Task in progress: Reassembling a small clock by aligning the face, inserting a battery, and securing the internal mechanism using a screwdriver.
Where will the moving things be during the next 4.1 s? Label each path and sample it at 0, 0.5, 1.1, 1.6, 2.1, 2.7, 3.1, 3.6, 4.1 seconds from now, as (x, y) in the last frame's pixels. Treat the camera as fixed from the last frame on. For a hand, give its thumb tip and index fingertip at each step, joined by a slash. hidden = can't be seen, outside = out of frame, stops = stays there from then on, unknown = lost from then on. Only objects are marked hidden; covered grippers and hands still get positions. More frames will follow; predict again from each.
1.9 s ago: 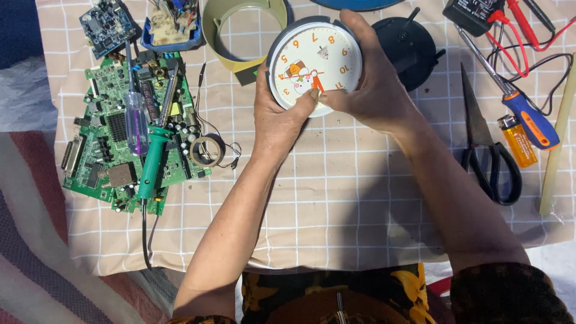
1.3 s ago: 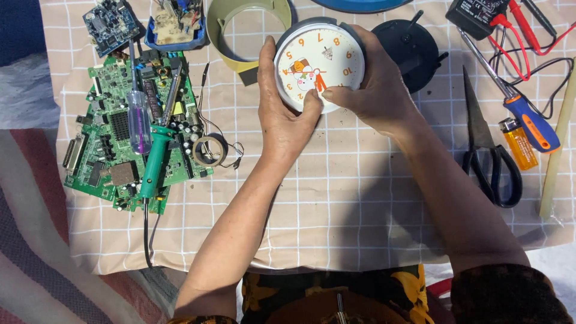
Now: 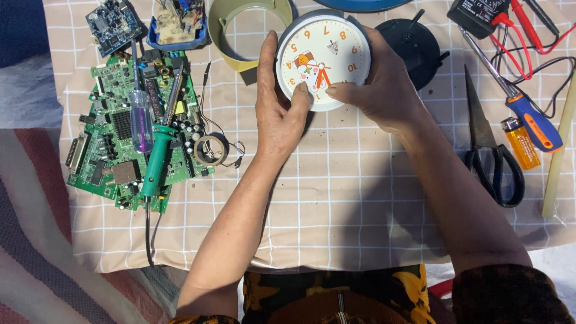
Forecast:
left hand: (299, 88)/(270, 38) (309, 85)/(269, 38) (307, 87)/(269, 40) (309, 81)/(274, 45) (307, 81)/(288, 54) (311, 83)/(291, 54) stops
right hand: (331, 89)/(342, 32) (330, 89)/(340, 35) (329, 90)/(339, 40) (329, 92)/(336, 40) (341, 74)/(333, 51) (330, 90)/(337, 41) (326, 93)/(340, 35) (326, 89)/(343, 52) (330, 89)/(341, 55)

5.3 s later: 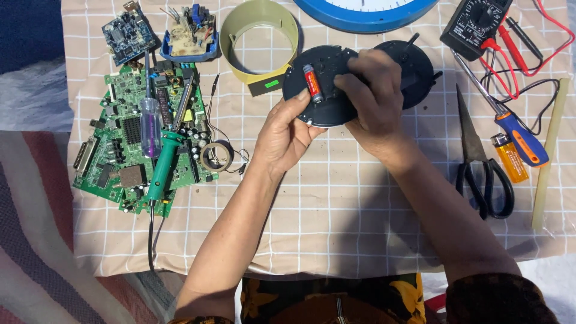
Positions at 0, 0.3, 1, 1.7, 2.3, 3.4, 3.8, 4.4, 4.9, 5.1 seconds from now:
small round clock with white face and black back: (324, 86) (314, 82) (328, 91) (328, 92) (332, 97) (335, 100) (336, 101) (331, 100) (330, 100) (334, 104)
left hand: (306, 93)/(321, 89) (297, 93)/(308, 78) (309, 102)/(315, 96) (310, 102)/(316, 96) (321, 107)/(327, 108) (324, 110)/(325, 117) (326, 111)/(326, 117) (327, 111)/(324, 113) (320, 108)/(318, 120) (321, 108)/(319, 125)
right hand: (332, 88)/(340, 79) (354, 102)/(334, 57) (342, 127)/(338, 64) (330, 123)/(325, 78) (341, 130)/(340, 93) (341, 135)/(343, 96) (341, 135)/(344, 96) (341, 129)/(335, 93) (342, 125)/(332, 82) (342, 130)/(334, 84)

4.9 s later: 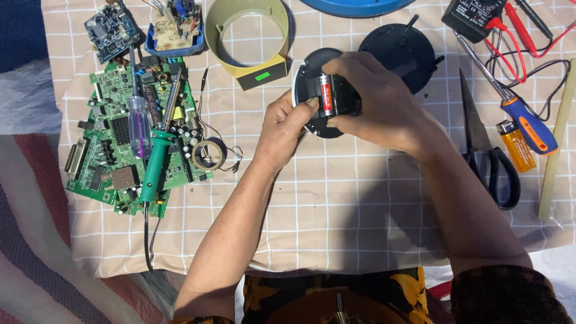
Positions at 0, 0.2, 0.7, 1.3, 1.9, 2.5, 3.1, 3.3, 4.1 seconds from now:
small round clock with white face and black back: (326, 93) (330, 97) (323, 95) (312, 82) (301, 69) (295, 66) (301, 63) (306, 65) (308, 66)
black and orange screwdriver: hidden hidden hidden (395, 134) (403, 142) (447, 93) (437, 123) (426, 136) (418, 127)
left hand: (315, 102)/(313, 114) (316, 101)/(315, 119) (315, 97)/(314, 108) (295, 86)/(305, 81) (285, 84)/(288, 65) (276, 76)/(286, 60) (285, 80)/(292, 62) (290, 83)/(295, 63) (292, 83)/(300, 63)
right hand: (339, 119)/(327, 74) (339, 124)/(329, 76) (333, 122)/(322, 71) (336, 102)/(329, 63) (380, 117)/(398, 109) (439, 107)/(431, 128) (450, 131)/(465, 113) (434, 143)/(453, 128) (422, 133)/(436, 119)

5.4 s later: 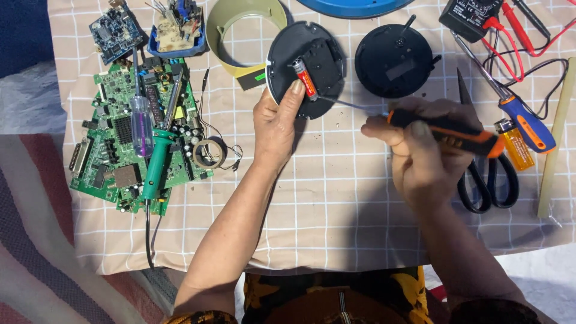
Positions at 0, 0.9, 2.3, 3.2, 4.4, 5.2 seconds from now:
small round clock with white face and black back: (305, 70) (313, 78) (317, 79) (309, 74) stops
black and orange screwdriver: (409, 124) (394, 160) (425, 127) (426, 125) (417, 107) (417, 109)
left hand: (299, 84)/(302, 73) (302, 84)/(306, 80) (309, 88)/(312, 87) (298, 83)/(300, 72) (294, 82)/(299, 69) (295, 85)/(296, 66)
right hand: (413, 126)/(430, 111) (368, 171)/(391, 157) (431, 123)/(423, 120) (435, 130)/(437, 115) (436, 109)/(441, 101) (439, 109)/(440, 100)

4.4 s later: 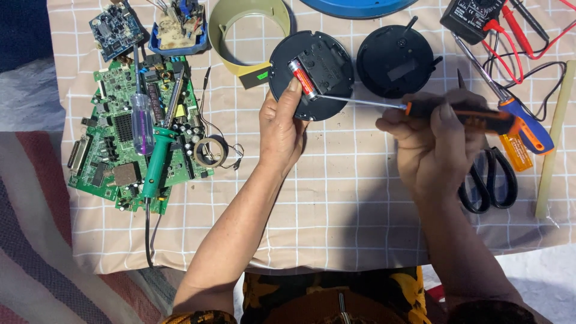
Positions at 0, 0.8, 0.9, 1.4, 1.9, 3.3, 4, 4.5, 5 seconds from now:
small round clock with white face and black back: (311, 76) (311, 74) (310, 74) (308, 70) (307, 71) (337, 96) (346, 107) (349, 111) (341, 102)
black and orange screwdriver: (419, 109) (419, 111) (418, 107) (422, 123) (410, 132) (465, 36) (420, 17) (419, 10) (430, 33)
left hand: (297, 82)/(301, 69) (298, 85)/(299, 67) (297, 84)/(301, 68) (299, 84)/(299, 73) (301, 87)/(301, 78) (326, 108)/(319, 114) (335, 116)/(328, 127) (338, 119)/(334, 131) (331, 111)/(327, 116)
right hand: (438, 111)/(443, 103) (441, 111)/(442, 102) (441, 104)/(441, 97) (435, 125)/(448, 113) (412, 137)/(427, 125) (454, 20)/(462, 20) (391, 18)/(382, 43) (395, 11)/(387, 40) (394, 30)/(394, 41)

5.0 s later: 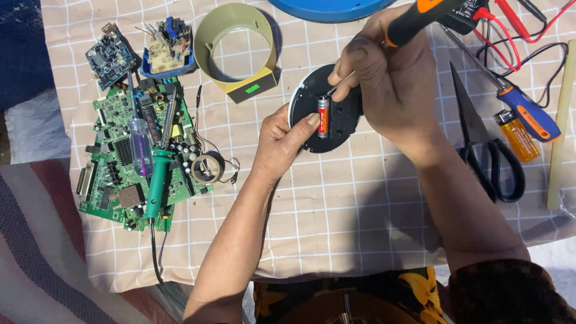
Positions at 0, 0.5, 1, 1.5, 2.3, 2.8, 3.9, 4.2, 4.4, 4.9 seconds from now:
small round clock with white face and black back: (325, 108) (323, 107) (325, 109) (326, 109) (331, 114) (327, 109) (330, 116) (321, 107) (307, 94) (315, 94)
black and orange screwdriver: (394, 38) (388, 41) (386, 32) (388, 30) (391, 16) (408, 22) (383, 26) (408, 14) (368, 69) (323, 149)
left hand: (316, 118)/(313, 123) (314, 117)/(310, 122) (315, 119)/(306, 130) (316, 119)/(307, 130) (320, 125)/(317, 134) (318, 120)/(309, 132) (324, 126)/(317, 136) (315, 119)/(308, 131) (300, 105)/(303, 110) (313, 110)/(314, 109)
right hand: (356, 39)/(361, 48) (347, 50)/(351, 56) (354, 27)/(358, 53) (355, 30)/(355, 54) (368, 14)/(355, 16) (382, 19)/(375, 44) (353, 28)/(355, 61) (385, 5)/(381, 61) (350, 80)/(344, 70) (314, 130)/(318, 87)

